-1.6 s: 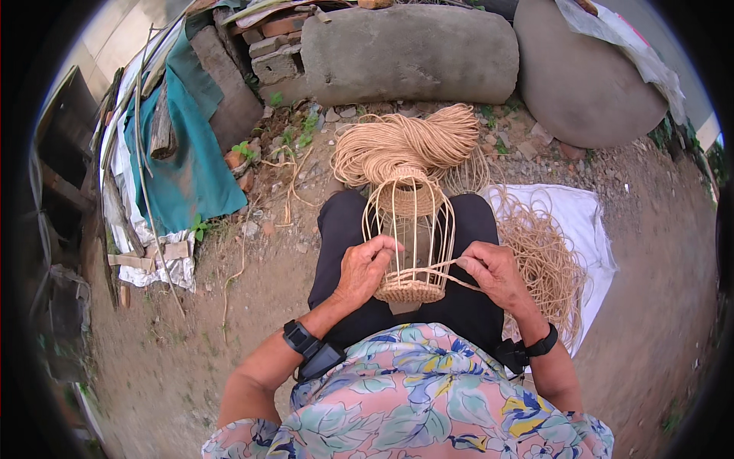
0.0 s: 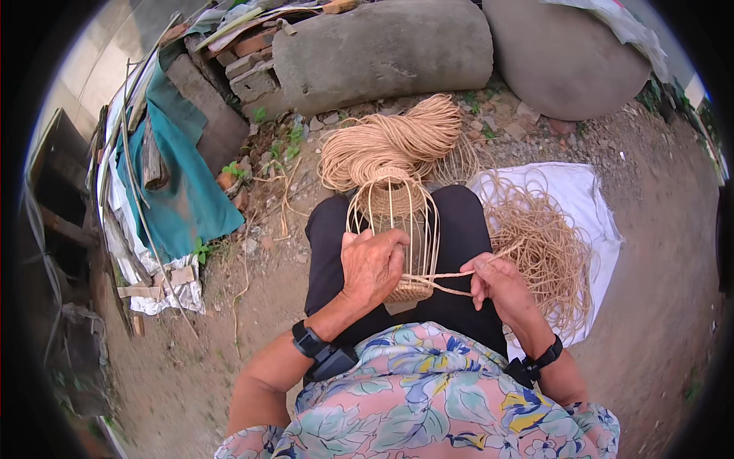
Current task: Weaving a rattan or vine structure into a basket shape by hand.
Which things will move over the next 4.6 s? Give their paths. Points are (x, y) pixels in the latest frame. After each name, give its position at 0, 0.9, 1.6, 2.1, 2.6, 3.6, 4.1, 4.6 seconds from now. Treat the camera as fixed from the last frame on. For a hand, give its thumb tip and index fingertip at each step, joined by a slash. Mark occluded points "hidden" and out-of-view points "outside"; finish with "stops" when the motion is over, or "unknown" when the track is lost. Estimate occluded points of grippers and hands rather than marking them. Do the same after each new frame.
partly woven basket frame: (395, 233) (387, 207) (377, 209) (375, 206) (379, 206) (385, 212) (386, 216) (391, 234)
tan weaving cord: (456, 274) (428, 205) (455, 195) (394, 189) (417, 205) (437, 226) (424, 207) (416, 218)
left hand: (399, 246)/(403, 245) (373, 227)/(377, 224) (380, 247)/(370, 228) (365, 225)/(356, 232) (361, 222)/(356, 229) (396, 275)/(400, 254) (410, 289)/(400, 271) (403, 289)/(388, 285)
right hand: (484, 256)/(467, 266) (439, 207)/(426, 192) (463, 205)/(463, 212) (399, 188)/(401, 181) (429, 213)/(422, 195) (445, 228)/(448, 232) (433, 209)/(433, 209) (423, 227)/(425, 213)

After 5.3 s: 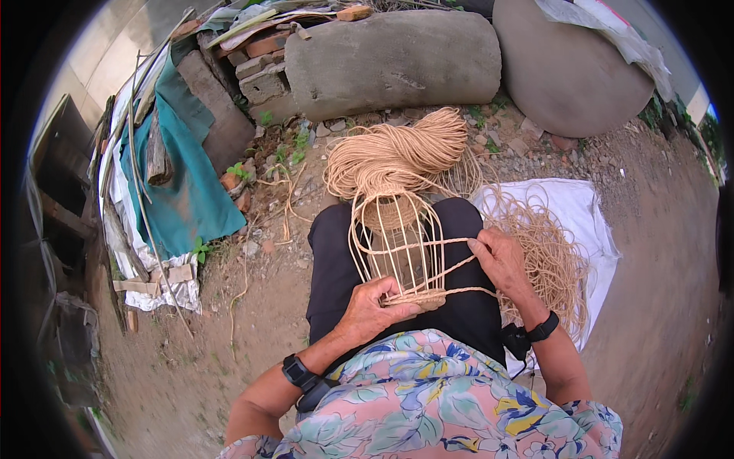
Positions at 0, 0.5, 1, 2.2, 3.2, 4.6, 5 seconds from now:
partly woven basket frame: (397, 247) (398, 247) (399, 248) (396, 246) (399, 232) stops
tan weaving cord: (459, 240) (483, 249) (512, 249) (480, 250) (454, 275) (448, 254) (437, 229)
left hand: (414, 309)/(396, 303) (419, 309)/(398, 302) (416, 308)/(398, 302) (427, 311)/(436, 285) (411, 283)/(413, 277) (427, 298)/(416, 275) (422, 296)/(413, 278)
right hand: (469, 244)/(479, 248) (502, 252)/(510, 249) (544, 260)/(551, 263) (503, 255)/(511, 256) (466, 281)/(464, 283) (455, 262)/(460, 249) (442, 235)/(444, 235)

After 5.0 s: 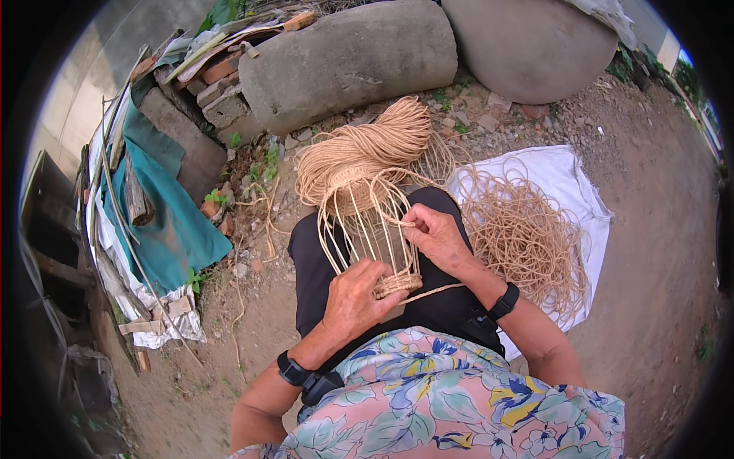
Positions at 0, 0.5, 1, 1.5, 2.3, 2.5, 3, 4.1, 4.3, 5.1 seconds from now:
partly woven basket frame: (367, 231) (367, 243) (370, 238) (371, 240) (374, 258) (373, 255) (373, 248) (325, 177) (315, 184) (289, 207)
tan weaving cord: (404, 224) (387, 234) (423, 237) (402, 212) (389, 205) (390, 199) (416, 199) (371, 168) (360, 195) (336, 190)
left hand: (399, 294)/(386, 277) (380, 305)/(362, 280) (400, 300)/(390, 276) (396, 300)/(386, 279) (375, 286)/(368, 275) (381, 269)/(378, 268) (378, 271)/(377, 271) (341, 227)/(337, 222) (334, 234)/(330, 229) (299, 248)/(299, 244)
right hand: (409, 229)/(411, 228) (396, 239)/(396, 227) (439, 240)/(444, 239) (416, 226)/(420, 209) (401, 221)/(402, 203) (410, 206)/(404, 196) (443, 201)/(443, 197) (357, 193)/(358, 185) (346, 199)/(341, 187) (335, 212)/(337, 202)

